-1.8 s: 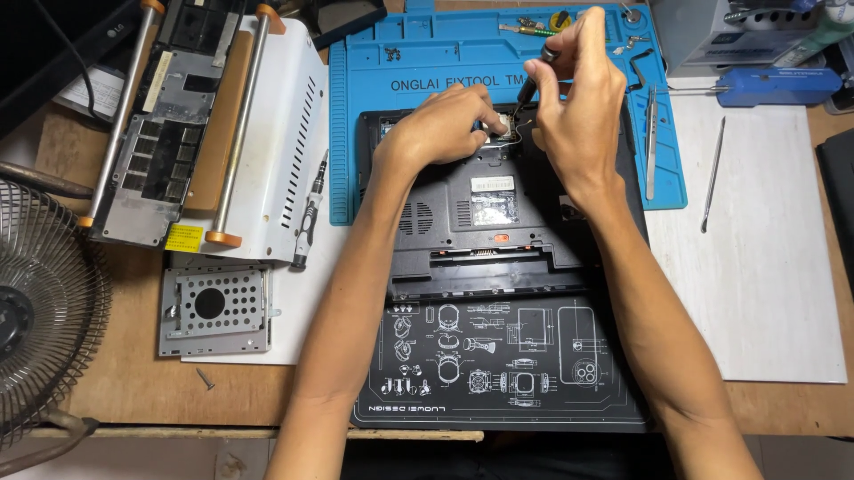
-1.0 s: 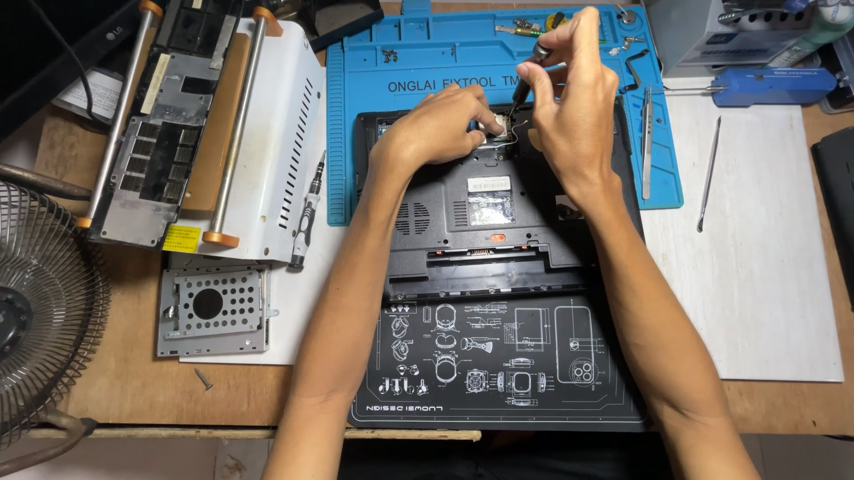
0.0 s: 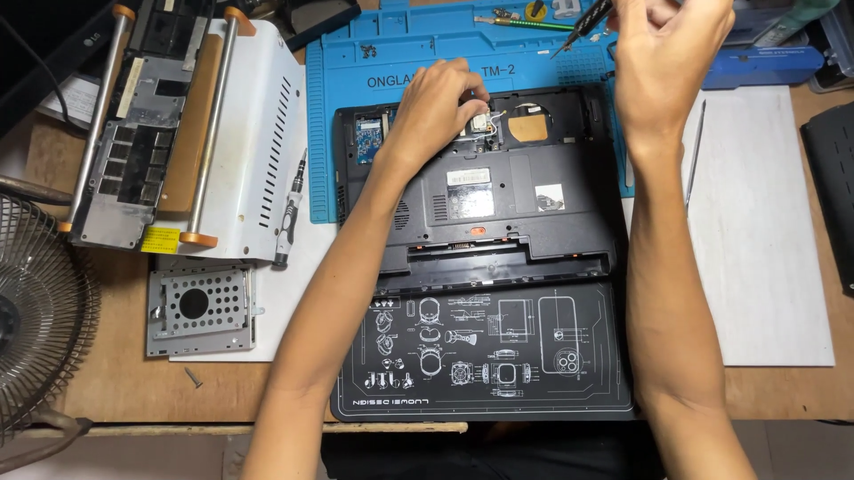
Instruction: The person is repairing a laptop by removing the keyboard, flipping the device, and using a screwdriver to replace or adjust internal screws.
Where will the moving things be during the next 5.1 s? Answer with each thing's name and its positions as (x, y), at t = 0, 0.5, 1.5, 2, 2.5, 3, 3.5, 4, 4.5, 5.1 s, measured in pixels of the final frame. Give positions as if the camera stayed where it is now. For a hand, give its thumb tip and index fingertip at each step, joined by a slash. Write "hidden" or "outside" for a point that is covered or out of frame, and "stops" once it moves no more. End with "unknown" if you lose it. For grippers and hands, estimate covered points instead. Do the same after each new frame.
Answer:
black precision screwdriver: (592, 17) (594, 18) (583, 24) (579, 25) (581, 25) (586, 25) (584, 25) (576, 29) (573, 31) (581, 28)
left hand: (488, 108)/(483, 106) (478, 91)/(478, 105) (466, 110)/(488, 108) (453, 112)/(491, 106) (465, 114)/(481, 118) (471, 120)/(481, 126) (456, 118)/(487, 107) (455, 117)/(489, 109) (457, 116)/(488, 111) (447, 118)/(478, 128)
right hand: outside/(661, 4) outside outside outside outside outside outside outside outside outside

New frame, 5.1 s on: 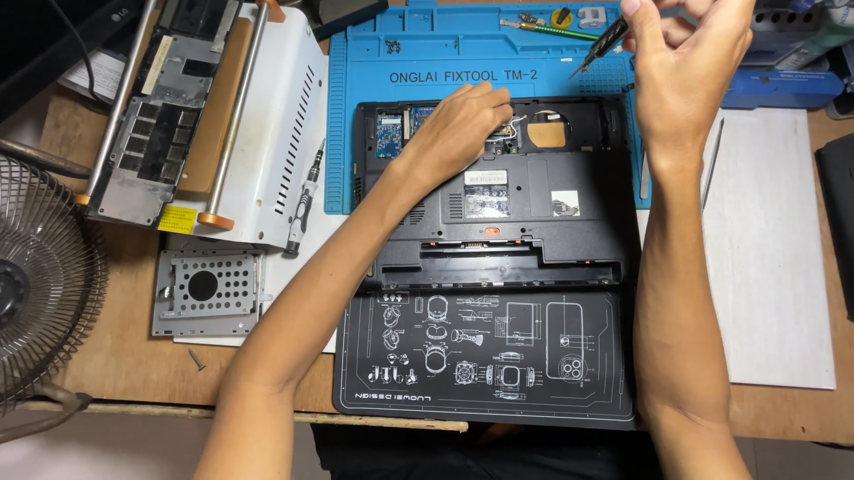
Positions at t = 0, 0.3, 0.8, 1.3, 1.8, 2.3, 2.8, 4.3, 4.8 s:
black precision screwdriver: (611, 36) (610, 37) (612, 36) (606, 39) (608, 38) (610, 37) (610, 36) (545, 107) (551, 116)
left hand: (467, 117)/(497, 129) (479, 113)/(501, 124) (468, 111)/(507, 114) stops
right hand: outside outside outside outside outside outside outside (534, 121)/(526, 109) (545, 129)/(536, 136)

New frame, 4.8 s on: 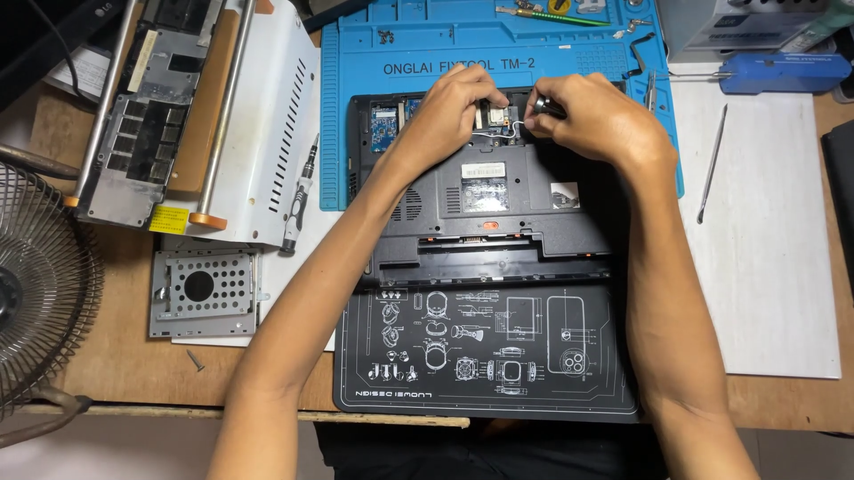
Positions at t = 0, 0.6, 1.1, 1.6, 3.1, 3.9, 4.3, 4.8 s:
black precision screwdriver: (547, 105) (551, 106) (554, 106) (553, 107) (553, 109) (553, 101) (538, 91) (538, 91)
left hand: (465, 102)/(504, 105) (466, 103)/(505, 105) (466, 103)/(505, 105) (466, 102)/(507, 105) (468, 108)/(500, 113) (469, 108)/(501, 110) (473, 110)/(502, 110) (476, 162)/(480, 148)
right hand: (542, 119)/(532, 126) (542, 122)/(535, 129) (540, 125)/(542, 129) (539, 124)/(540, 130) (546, 123)/(539, 132) (542, 115)/(551, 118) (534, 107)/(538, 106) (527, 107)/(531, 108)

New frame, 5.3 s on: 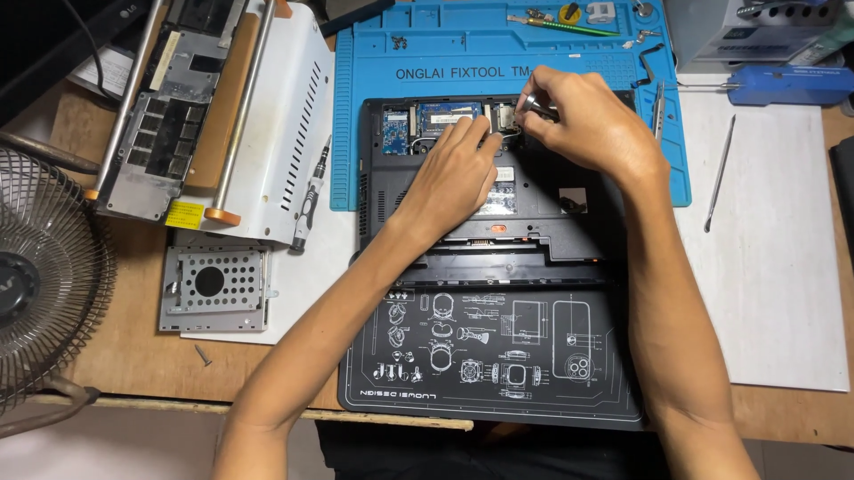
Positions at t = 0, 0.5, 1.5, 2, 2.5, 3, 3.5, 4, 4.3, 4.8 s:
left hand: (487, 159)/(494, 144) (485, 160)/(493, 149) (482, 160)/(495, 148) (479, 159)/(499, 142) (484, 160)/(499, 145) (471, 152)/(495, 135) (473, 150)/(497, 141) (463, 162)/(497, 142) (466, 154)/(493, 154) (472, 154)/(496, 153)
right hand: (524, 117)/(525, 114) (518, 136)/(521, 124) (515, 128)/(513, 114) (519, 139)/(514, 115) (527, 135)/(518, 112) (524, 124)/(521, 96) (534, 132)/(517, 107) (525, 128)/(516, 101) (522, 134)/(512, 105) (517, 127)/(512, 103)

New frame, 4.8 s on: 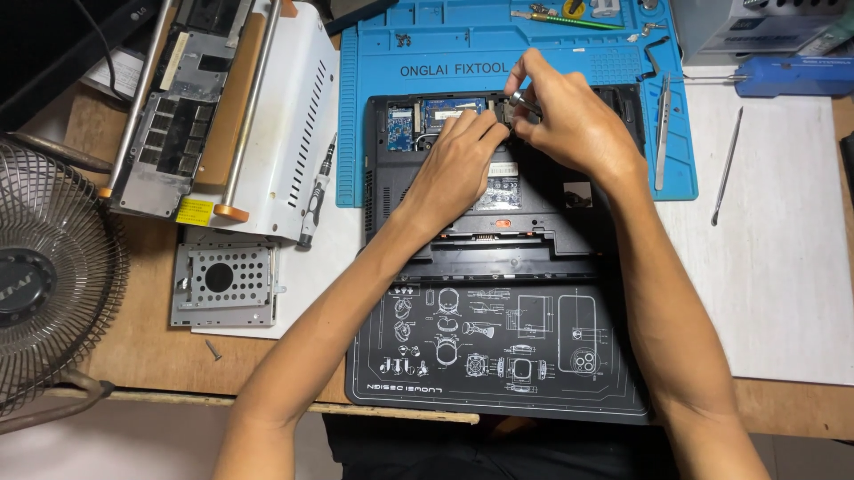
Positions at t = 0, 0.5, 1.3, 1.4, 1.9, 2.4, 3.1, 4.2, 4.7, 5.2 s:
black precision screwdriver: (527, 104) (527, 100) (557, 85) (557, 87) (547, 95) (544, 96) (550, 99) (564, 101) (556, 105) (550, 106)
left hand: (476, 149)/(500, 147) (480, 153)/(504, 143) (482, 148)/(503, 142) (483, 147)/(504, 141) (487, 152)/(508, 138) (490, 153)/(514, 129) (501, 136)/(513, 125) (509, 126)/(515, 116) stops
right hand: (522, 121)/(516, 97) (525, 113)/(518, 93) (529, 99)/(536, 81) (544, 101)/(534, 96) (520, 112)/(530, 110) (525, 113)/(520, 115) (553, 113)/(527, 116) (557, 112)/(534, 107) (551, 119)/(529, 113) (531, 118)/(532, 115)

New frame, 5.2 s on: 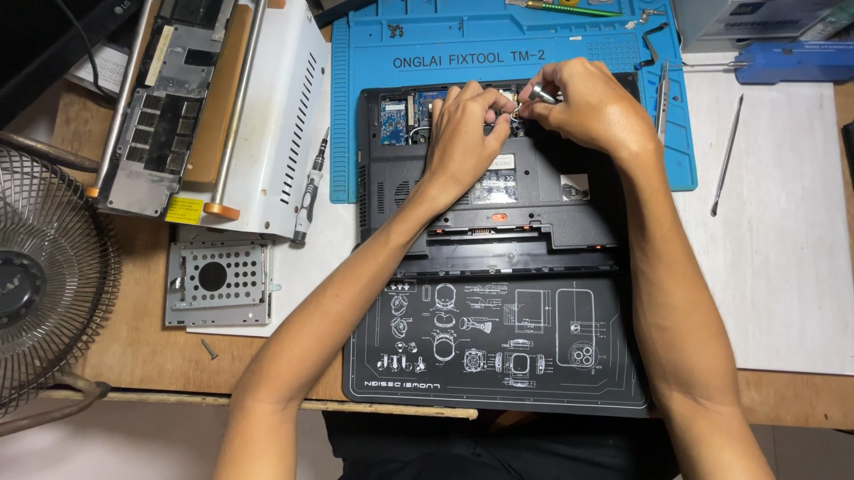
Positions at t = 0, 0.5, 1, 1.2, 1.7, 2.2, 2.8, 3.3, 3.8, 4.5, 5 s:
black precision screwdriver: (544, 96) (551, 91) (549, 95) (552, 100) (548, 107) (543, 111) (552, 107) (562, 99) (543, 112) (554, 107) (550, 106)
left hand: (505, 117)/(513, 112) (505, 119)/(512, 119) (506, 119)/(511, 122) (507, 119)/(511, 121) (507, 121)/(509, 123) (505, 118)/(508, 127) (506, 121)/(509, 126) (507, 121)/(507, 128) (506, 121)/(508, 128) (507, 122)/(509, 128) (509, 124)/(509, 120)
right hand: (525, 109)/(527, 106) (544, 105)/(526, 112) (541, 111)/(516, 111) (544, 117)/(515, 111) (541, 122)/(516, 115) (540, 121)/(516, 120) (540, 123)/(514, 112) (556, 114)/(524, 108) (539, 123)/(515, 113) (549, 118)/(521, 112) (546, 116)/(520, 112)

